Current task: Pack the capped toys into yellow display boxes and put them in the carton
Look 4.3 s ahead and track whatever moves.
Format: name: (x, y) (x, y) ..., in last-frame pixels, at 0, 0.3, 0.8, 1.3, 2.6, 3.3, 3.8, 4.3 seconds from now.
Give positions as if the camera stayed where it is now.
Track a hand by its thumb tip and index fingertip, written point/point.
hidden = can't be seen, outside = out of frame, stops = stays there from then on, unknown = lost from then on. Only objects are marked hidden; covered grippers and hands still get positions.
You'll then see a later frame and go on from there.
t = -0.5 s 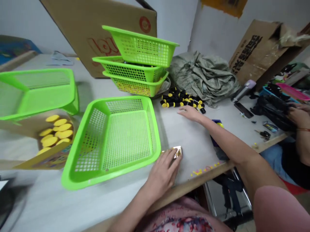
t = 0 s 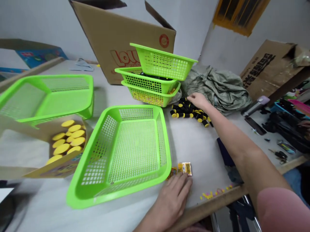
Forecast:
stack of yellow label sleeves: (182, 169) (182, 168) (184, 165) (185, 166) (185, 165) (192, 173) (191, 180) (177, 184)
pile of black toys with yellow caps: (191, 111) (188, 114) (194, 121) (201, 124) (198, 135) (203, 133) stops
blue tape dispenser: (225, 152) (225, 152) (225, 152) (225, 152) (225, 152) (232, 148) (236, 147) (236, 147)
left hand: (181, 190)/(191, 181) (181, 187)/(187, 176) (186, 188)/(190, 169) (184, 187)/(188, 169) (187, 186)/(188, 169) (187, 176)/(188, 158) (189, 184)/(187, 163) (163, 191)/(162, 177)
right hand: (187, 97)/(187, 98) (179, 101)/(181, 98) (181, 122)/(178, 116) (199, 105)/(204, 104) (186, 115)/(186, 112) (229, 158)/(244, 151) (239, 172)/(236, 170) (184, 188)/(181, 180)

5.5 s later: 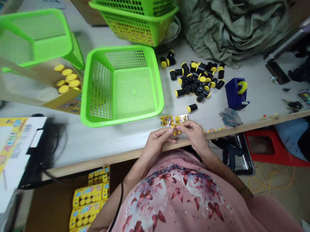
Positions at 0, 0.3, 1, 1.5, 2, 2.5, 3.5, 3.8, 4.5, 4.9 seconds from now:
black toy with yellow cap: (192, 108) (192, 108) (180, 122) (175, 124) (172, 125) (174, 131) (170, 136) (164, 140) (127, 111) (119, 116)
yellow label sleeve: (176, 130) (175, 132) (174, 130) (169, 133) (170, 128) (172, 134) (170, 138) (164, 142) (126, 111) (118, 116)
left hand: (176, 130)/(177, 131) (176, 130)/(171, 131) (175, 133)/(171, 129) (175, 132)/(171, 128) (175, 130)/(170, 126) (172, 131)/(175, 129) (171, 135)/(175, 133) (169, 138)/(168, 133) (133, 137)/(137, 129) (147, 134)/(147, 130)
right hand: (175, 126)/(178, 129) (183, 120)/(180, 115) (184, 119)/(181, 116) (178, 125)/(180, 120) (175, 128)/(179, 123) (178, 130)/(175, 122) (172, 142)/(172, 124) (168, 145)/(164, 130) (132, 116)/(124, 111) (130, 108)/(129, 111)

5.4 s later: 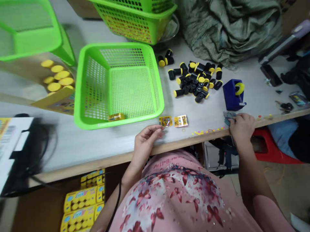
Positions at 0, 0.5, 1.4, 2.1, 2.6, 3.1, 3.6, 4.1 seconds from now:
stack of yellow label sleeves: (173, 121) (166, 121) (166, 124) stops
black toy with yellow cap: (179, 93) (179, 93) (181, 103) (172, 125) (167, 126) (166, 133) (166, 131) (167, 136)
yellow label sleeve: hidden hidden (164, 132) (167, 134) (163, 135) (164, 138) (164, 134) (167, 138)
left hand: (163, 129)/(161, 127) (157, 129)/(157, 128) (165, 131)/(166, 133) (169, 136)/(170, 131) (168, 133)/(167, 128) (166, 132)/(169, 132) (168, 130)/(167, 128) (167, 134)/(170, 134)
right hand: (232, 119)/(231, 119) (167, 124)/(163, 123) (183, 102)/(183, 96) (173, 123)/(172, 119) (167, 127)/(172, 122) (170, 131)/(165, 124) (162, 143)/(164, 121) (166, 141)/(167, 122)

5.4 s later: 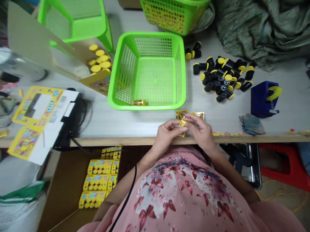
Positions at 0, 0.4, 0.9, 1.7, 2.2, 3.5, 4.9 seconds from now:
black toy with yellow cap: (183, 127) (182, 129) (180, 134) (180, 134) (179, 128) (181, 127) (179, 135)
yellow label sleeve: (183, 130) (182, 131) (180, 136) (180, 135) (178, 129) (180, 134) (179, 137)
left hand: (189, 129)/(184, 123) (185, 126)/(188, 129) (188, 134)/(183, 129) (182, 132)/(183, 133) (186, 129)/(181, 127) (184, 137)/(180, 131) (184, 132)/(181, 128)
right hand: (185, 126)/(184, 116) (183, 134)/(184, 116) (181, 137)/(179, 122) (181, 138)/(178, 125) (182, 132)/(177, 122) (184, 135)/(183, 118) (182, 139)/(178, 128)

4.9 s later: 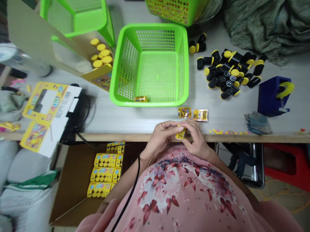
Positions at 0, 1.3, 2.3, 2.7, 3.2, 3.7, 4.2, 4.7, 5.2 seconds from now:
stack of yellow label sleeves: (193, 114) (193, 114) (184, 112) (189, 112) stops
black toy with yellow cap: (181, 132) (140, 93) stops
black toy with yellow cap: hidden hidden hidden hidden hidden (197, 43) (203, 121) (192, 122) (191, 118)
yellow label sleeve: (180, 134) (140, 93) stops
yellow label sleeve: hidden hidden hidden (181, 117) (180, 119) (182, 120) (189, 126) (181, 125) (179, 121)
left hand: (186, 129)/(183, 125) (170, 127)/(172, 122) (174, 118)/(177, 117) (182, 114)/(182, 120) (181, 119)/(183, 123) (181, 120)/(183, 124) (189, 128)/(189, 125) (189, 131)/(187, 124) (188, 126)/(183, 118)
right hand: (183, 136)/(180, 125) (170, 79)/(170, 79) (187, 114)/(181, 112) (190, 116)/(190, 104) (204, 53)/(202, 51) (197, 48)/(196, 42) (205, 124)/(201, 115) (193, 127)/(191, 116) (190, 119)/(194, 114)

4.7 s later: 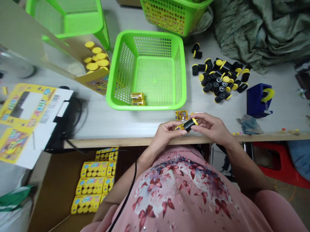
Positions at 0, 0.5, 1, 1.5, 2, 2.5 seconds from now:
black toy with yellow cap: (190, 124) (189, 121) (187, 122) (183, 120) (182, 127) (182, 121)
left hand: (188, 133)/(185, 126) (187, 128)/(181, 121) (187, 129)/(181, 121) (187, 126)/(180, 120) (184, 128)/(185, 126) (188, 125)/(182, 117)
right hand: (192, 129)/(189, 119) (189, 122)/(191, 117) (186, 126)/(191, 121) (187, 128)/(181, 115) (188, 125)/(181, 120) (182, 129)/(185, 111)

